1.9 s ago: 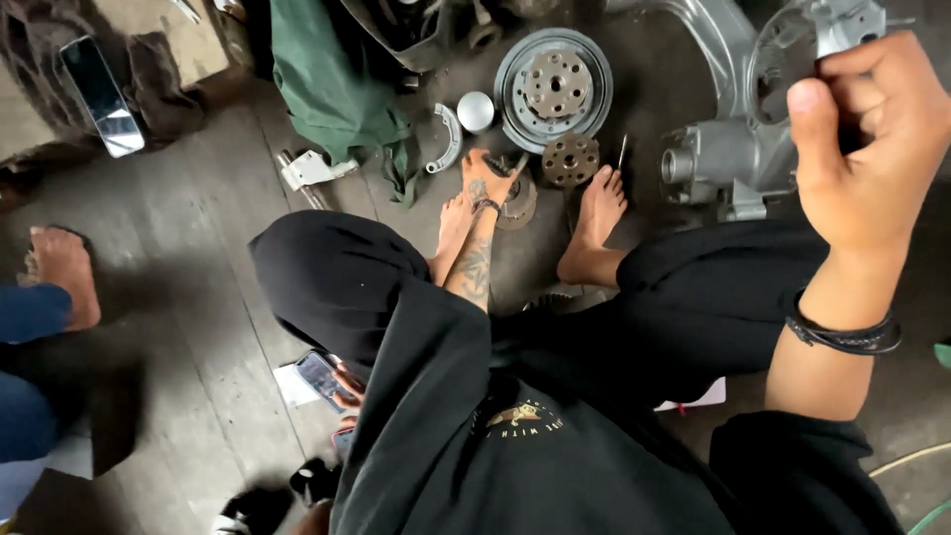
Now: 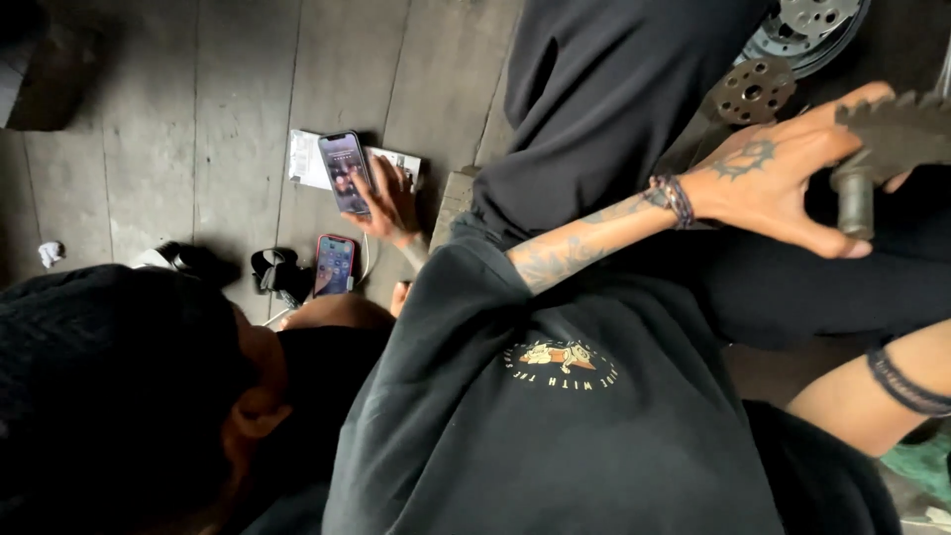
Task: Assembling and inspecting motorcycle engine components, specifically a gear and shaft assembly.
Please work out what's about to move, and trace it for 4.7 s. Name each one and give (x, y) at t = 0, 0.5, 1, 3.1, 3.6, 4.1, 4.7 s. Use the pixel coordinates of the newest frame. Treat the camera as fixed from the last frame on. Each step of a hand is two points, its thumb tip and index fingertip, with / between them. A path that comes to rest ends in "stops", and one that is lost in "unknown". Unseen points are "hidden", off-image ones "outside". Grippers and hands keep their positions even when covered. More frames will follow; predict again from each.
toothed sector gear on shaft: (896, 137) (849, 179) (847, 207) (848, 167) (857, 159) (861, 165) (859, 170)
black-handled wire brush: hidden (874, 225) hidden (870, 199) (873, 197) (876, 196) (868, 197)
left hand: (854, 245)/(885, 179) (817, 271)/(838, 196) (800, 281)/(876, 187) (815, 254)/(891, 144) (812, 243)/(882, 132) (828, 252)/(906, 142) (823, 246)/(902, 138)

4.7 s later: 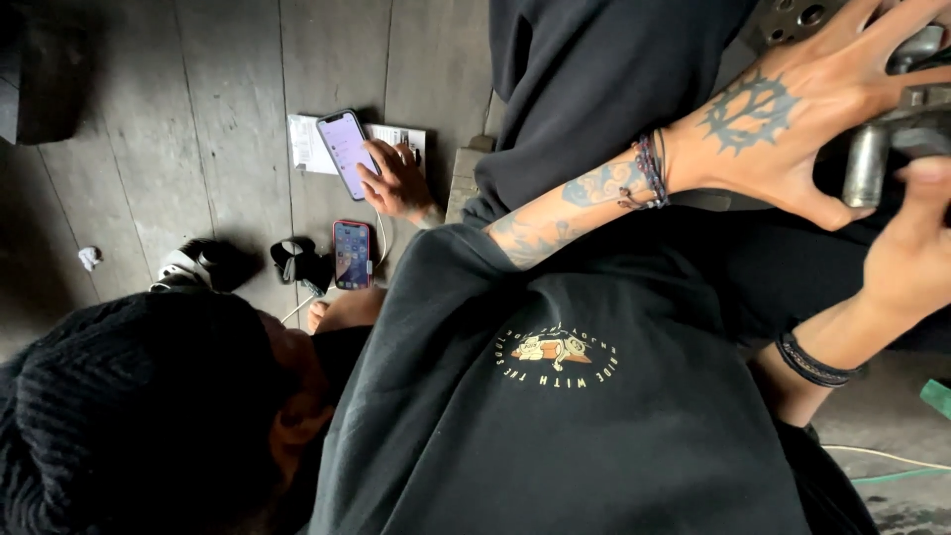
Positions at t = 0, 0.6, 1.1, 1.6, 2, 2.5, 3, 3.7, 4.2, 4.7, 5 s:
toothed sector gear on shaft: (909, 111) (904, 116) (904, 117) (899, 111) (914, 110) (890, 129) (881, 110) (880, 119) (887, 108) (877, 119) (879, 118)
black-handled wire brush: (921, 141) (923, 148) (925, 154) (914, 151) (906, 149) (930, 168) outside (933, 166) outside outside (914, 180)
left hand: (866, 202)/outside (864, 194)/(950, 81) (850, 216)/(936, 93) (859, 203)/outside (866, 208)/outside (829, 222)/(903, 117) (833, 218)/(911, 94) (837, 220)/(938, 75) (837, 219)/(925, 82) (821, 223)/(932, 85) (831, 224)/outside

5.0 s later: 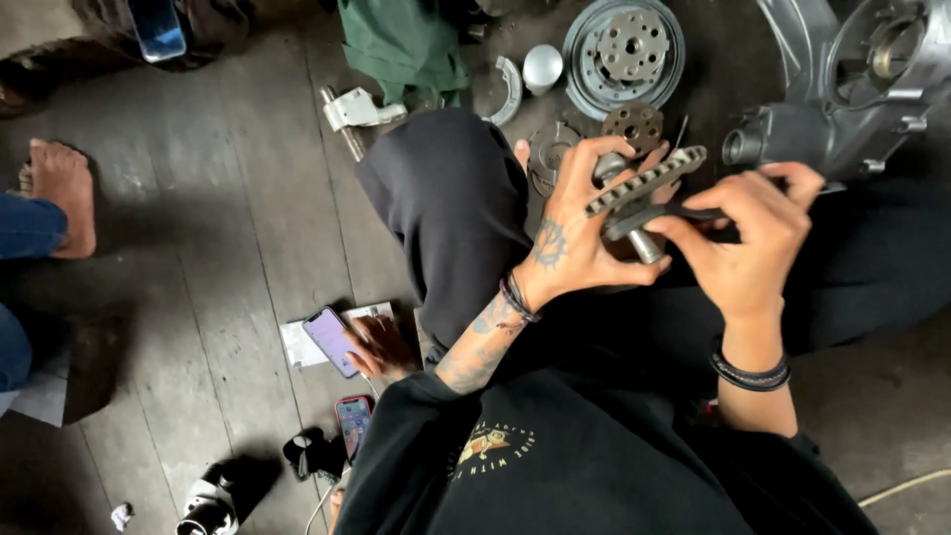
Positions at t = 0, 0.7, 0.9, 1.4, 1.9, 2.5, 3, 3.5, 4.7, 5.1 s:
toothed sector gear on shaft: (640, 186) (637, 91) (610, 50) (620, 45) (618, 54) (612, 45) (631, 48) (633, 40) (612, 85) (593, 140)
black-handled wire brush: (691, 213) (741, 121) (767, 68) (716, 56) (682, 83) (731, 55) (734, 36) (770, 0) outside (730, 33)
left hand: (663, 260)/(664, 158) (670, 221)/(665, 97) (644, 180)/(646, 72) (664, 151)/(654, 17) (671, 159)/(634, 52) (675, 160)/(637, 27) (681, 141)/(643, 59) (683, 152)/(642, 30) (641, 206)/(619, 128) (518, 69)/(643, 155)
right hand: (646, 215)/(692, 215) (709, 118)/(754, 108) (723, 64)/(751, 53) (611, 88)/(701, 73) (585, 111)/(680, 76) (606, 98)/(700, 56) (611, 89)/(720, 52) (615, 85)/(729, 30) (689, 120)/(701, 6) (639, 122)/(637, 89)

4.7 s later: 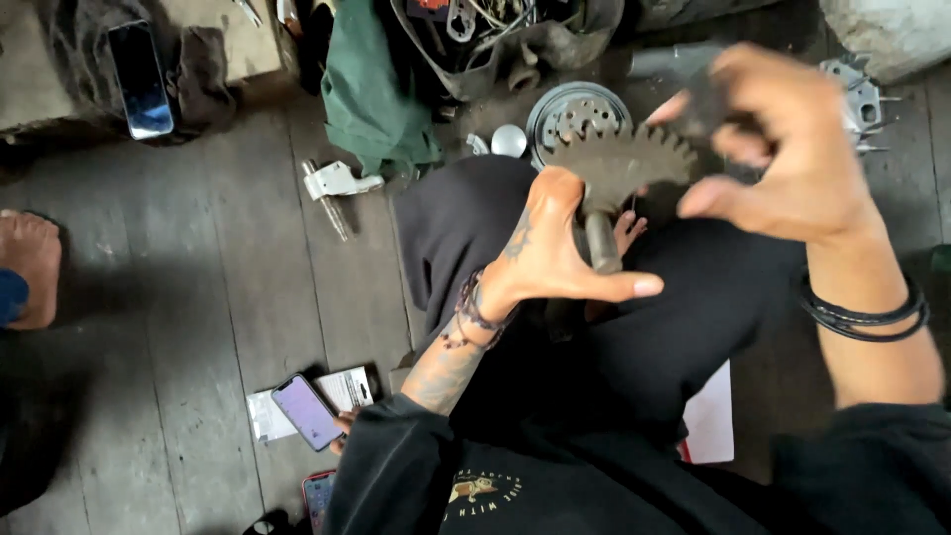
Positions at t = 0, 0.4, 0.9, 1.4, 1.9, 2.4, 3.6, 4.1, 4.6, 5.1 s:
toothed sector gear on shaft: (614, 169) (600, 212) (594, 193) (615, 217) (571, 187) (586, 186) (593, 198) (597, 210) (600, 225) (596, 228)
black-handled wire brush: (710, 104) (705, 133) (669, 141) (711, 155) (799, 117) (670, 176) (678, 186) (715, 148) (719, 178) (721, 192)
left hand: (644, 267)/(621, 203) (535, 157)/(644, 225) (569, 192)/(585, 198) (586, 254)/(602, 226) (624, 246)/(570, 197) (643, 247)/(591, 164) (631, 246)/(594, 200) (642, 255)/(597, 203) (626, 298)/(600, 213) (619, 306)/(598, 219)
right hand: (679, 198)/(680, 113) (637, 198)/(635, 173) (614, 186)/(633, 141) (644, 203)/(638, 192) (787, 145)/(755, 74) (657, 188)/(657, 151) (655, 197)/(685, 180) (665, 164)/(698, 163) (677, 193)/(716, 180) (700, 148)/(738, 189)

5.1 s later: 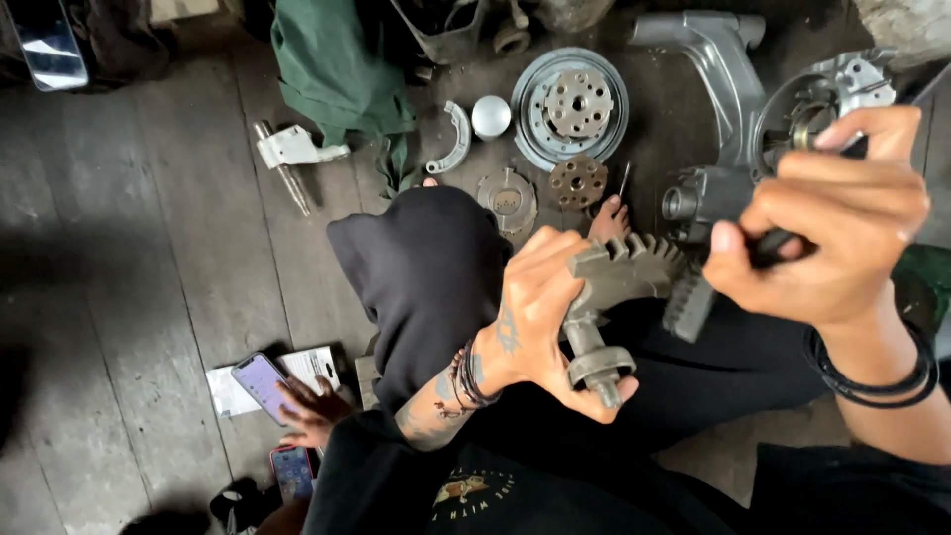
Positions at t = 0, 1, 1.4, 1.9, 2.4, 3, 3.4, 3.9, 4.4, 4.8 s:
toothed sector gear on shaft: (612, 285) (634, 293) (635, 293) (641, 282) (632, 235) (618, 229) (615, 228) (647, 253) (650, 214) (604, 222)
black-handled wire brush: (755, 250) (731, 280) (738, 254) (774, 265) (785, 221) (731, 211) (723, 214) (808, 135) (782, 169) (724, 232)
left hand: (631, 377)/(617, 278) (634, 386)/(635, 296) (634, 384)/(638, 288) (647, 369)/(631, 274) (659, 324)/(618, 223) (657, 301)/(597, 236) (659, 305)/(603, 232) (674, 322)/(625, 240) (682, 296)/(627, 212) (644, 288)/(595, 219)
right hand: (738, 195)/(774, 249) (750, 208)/(775, 248) (775, 177)/(811, 235) (808, 248)/(816, 251) (803, 221)/(794, 198) (683, 227)/(725, 213) (664, 232)/(704, 217) (772, 145)/(790, 158) (786, 180)/(782, 173) (688, 219)/(710, 212)

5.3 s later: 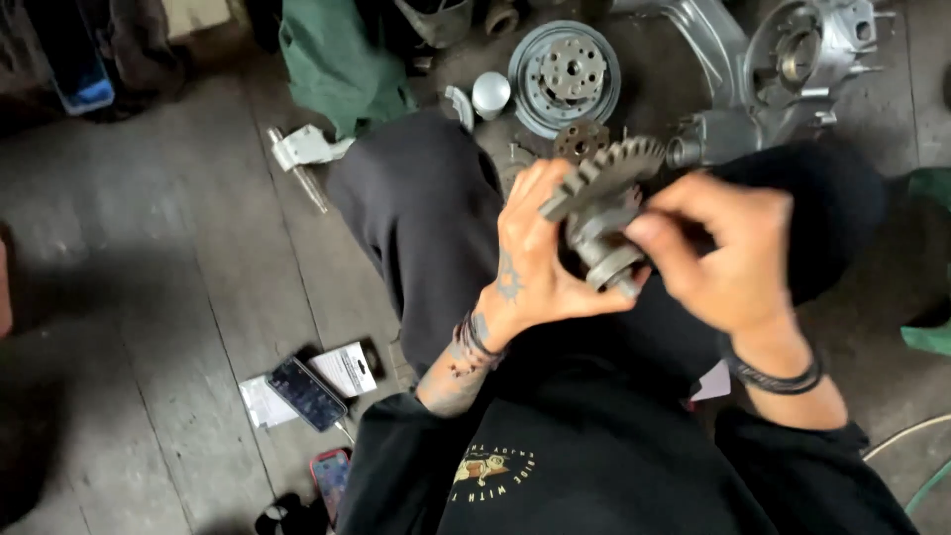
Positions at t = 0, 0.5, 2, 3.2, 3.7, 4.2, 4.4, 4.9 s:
toothed sector gear on shaft: (600, 190) (594, 206) (624, 207) (635, 215) (628, 236) (626, 254) (628, 231) (587, 217)
black-handled wire brush: (632, 220) (640, 214) (651, 214) (666, 221) (664, 189) (663, 205) (663, 212) (619, 220)
left hand: (642, 261)/(607, 185) (633, 260)/(592, 207) (622, 279)/(604, 198) (632, 274)/(614, 199) (650, 247)/(602, 175) (664, 266)/(609, 224) (643, 270)/(603, 188) (604, 286)/(581, 215)
right hand: (645, 215)/(661, 216) (637, 218)/(639, 243) (650, 222)/(651, 222) (661, 221)/(665, 226) (678, 201)/(671, 202) (702, 225)/(693, 213) (657, 228)/(666, 215) (618, 225)/(628, 252)

